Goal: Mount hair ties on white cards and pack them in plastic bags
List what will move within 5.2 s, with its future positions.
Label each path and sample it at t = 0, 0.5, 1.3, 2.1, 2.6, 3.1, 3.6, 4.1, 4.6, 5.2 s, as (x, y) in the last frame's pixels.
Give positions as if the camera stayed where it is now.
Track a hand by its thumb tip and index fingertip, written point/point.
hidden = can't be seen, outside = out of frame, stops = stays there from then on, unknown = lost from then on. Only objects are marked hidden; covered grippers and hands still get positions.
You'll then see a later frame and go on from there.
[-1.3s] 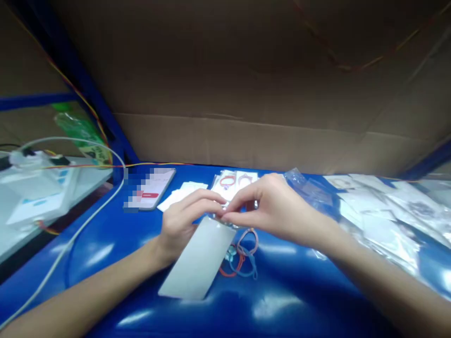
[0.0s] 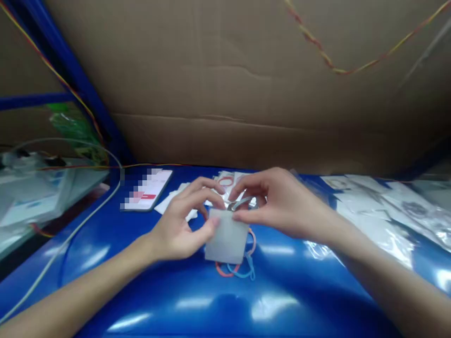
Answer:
white card in clear plastic bag: (227, 236) (230, 242) (231, 242) (230, 236) (236, 235) (235, 236) (228, 222) (227, 220) (228, 219) (230, 216)
left hand: (217, 215)/(224, 213) (227, 217)/(229, 216) (227, 218)/(230, 216) (225, 214)/(229, 213) (231, 216)/(228, 207) (230, 213)/(226, 209) (222, 197)/(207, 167) (218, 194)/(216, 189) (216, 195)/(218, 193) (219, 199)/(221, 194)
right hand: (239, 216)/(231, 208) (243, 208)/(241, 214) (241, 181)/(239, 189) (247, 220)/(245, 217) (245, 213)/(247, 221) (241, 216)/(243, 217) (238, 196)/(234, 165) (238, 193)/(233, 188) (243, 193)/(235, 189) (236, 201)/(232, 186)

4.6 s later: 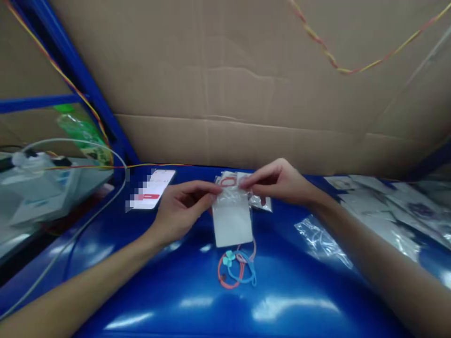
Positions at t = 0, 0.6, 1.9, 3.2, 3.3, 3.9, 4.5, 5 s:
white card in clear plastic bag: (233, 219) (234, 216) (231, 214) (226, 209) (226, 206) (235, 198) (231, 203) (231, 206)
pale hair tie with round charm: hidden hidden hidden hidden hidden (234, 199) (230, 204) (230, 208)
left hand: (220, 195)/(222, 193) (223, 199)/(225, 194) (225, 198)/(228, 194) (225, 197)/(225, 188) (225, 196)/(224, 186) (217, 189)/(213, 182) (217, 186)/(217, 185) (217, 186)/(217, 188)
right hand: (247, 193)/(239, 189) (240, 201)/(236, 186) (240, 203)/(241, 206) (238, 191)/(244, 186) (235, 191)/(244, 187) (232, 186)/(236, 200) (236, 192)/(235, 200) (237, 197)/(242, 208)

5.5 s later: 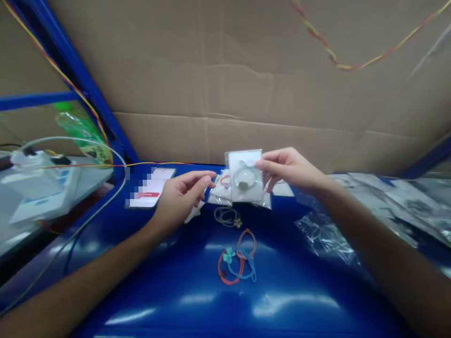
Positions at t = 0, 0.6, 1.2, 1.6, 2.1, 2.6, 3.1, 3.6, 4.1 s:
white card in clear plastic bag: (245, 176) (247, 182) (260, 164) (251, 177) (267, 184) stops
pale hair tie with round charm: (245, 178) (247, 184) (260, 164) (251, 177) (266, 183) hidden hidden hidden (266, 184)
left hand: (214, 179)/(216, 177) (230, 213)/(230, 215) (229, 227)/(233, 229) (229, 225)/(231, 229) (227, 226)/(229, 231) (230, 221)/(232, 223) (231, 220)/(233, 194) (234, 227)/(237, 196) (233, 227)/(237, 202)
right hand: (252, 167)/(259, 177) (255, 177)/(261, 181) (269, 160)/(269, 160) (261, 170)/(260, 168) (269, 181)/(271, 172) (259, 177)/(262, 175) (247, 221)/(245, 191) unknown

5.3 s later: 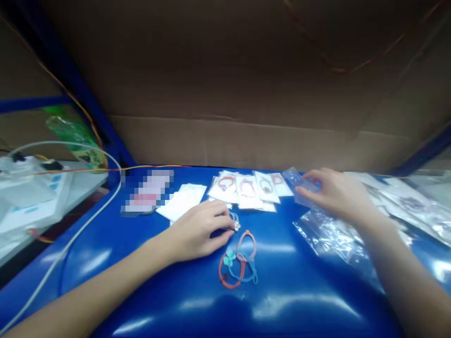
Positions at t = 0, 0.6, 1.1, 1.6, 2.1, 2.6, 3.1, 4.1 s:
clear plastic bag: (307, 191) (307, 190) (305, 190) (247, 216) (247, 230) (248, 232) (253, 238) (252, 239)
blank white card: (185, 207) (185, 207) (185, 207) (185, 207) (185, 207) (185, 207) (185, 207) (188, 215)
left hand: (231, 231)/(235, 233) (231, 229)/(233, 231) (230, 228)/(232, 230) (229, 204)/(238, 215) (234, 212)/(232, 217) (236, 225)/(234, 232) (205, 193)/(205, 195) (185, 220)/(195, 203)
right hand: (300, 186)/(303, 182) (302, 190)/(307, 182) (312, 185)/(314, 187) (271, 218)/(259, 221) (261, 209)/(262, 193) (258, 204)/(255, 202) stops

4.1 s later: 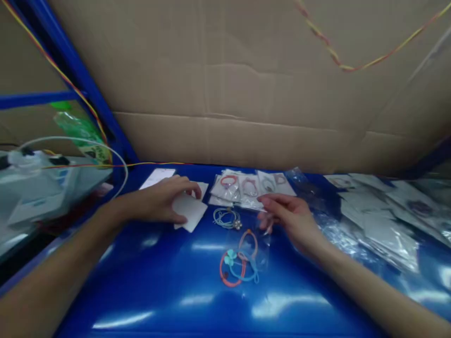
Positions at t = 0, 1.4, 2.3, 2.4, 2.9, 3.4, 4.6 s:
clear plastic bag: (254, 238) (239, 251) (247, 245) (247, 245) (245, 230) (245, 225) (241, 238)
blank white card: (190, 212) (234, 216) (244, 221) (244, 220) (254, 209) (259, 200) (266, 184)
left hand: (187, 217)/(198, 200) (226, 211)/(227, 224) (235, 216)/(241, 228) (233, 217)/(241, 230) (240, 216)/(232, 201) (240, 215)/(239, 208) (243, 225)/(240, 208)
right hand: (260, 200)/(257, 202) (253, 210)/(247, 214) (260, 207)/(261, 206) (260, 207)/(260, 207) (263, 202)/(263, 209) (268, 194)/(265, 197) (271, 194)/(271, 195)

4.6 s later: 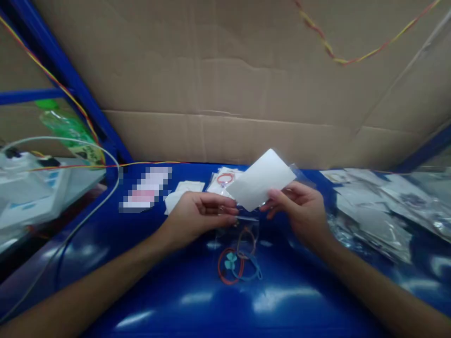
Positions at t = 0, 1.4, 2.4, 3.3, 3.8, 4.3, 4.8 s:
clear plastic bag: (237, 236) (229, 238) (231, 230) (237, 225) (240, 222) (238, 209) (218, 184)
blank white card: (261, 180) (244, 201) (232, 230) (237, 225) (240, 223) (238, 210) (220, 185)
left hand: (239, 222)/(236, 206) (241, 222)/(243, 201) (223, 197)/(240, 190) (229, 205)/(234, 185) (232, 211)/(238, 194) (227, 198)/(222, 195) (210, 177)/(204, 175)
right hand: (267, 191)/(267, 191) (261, 199)/(262, 180) (250, 224)/(246, 204) (252, 216)/(253, 180) (254, 222)/(258, 186) (265, 206)/(263, 186) (251, 273)/(267, 262)

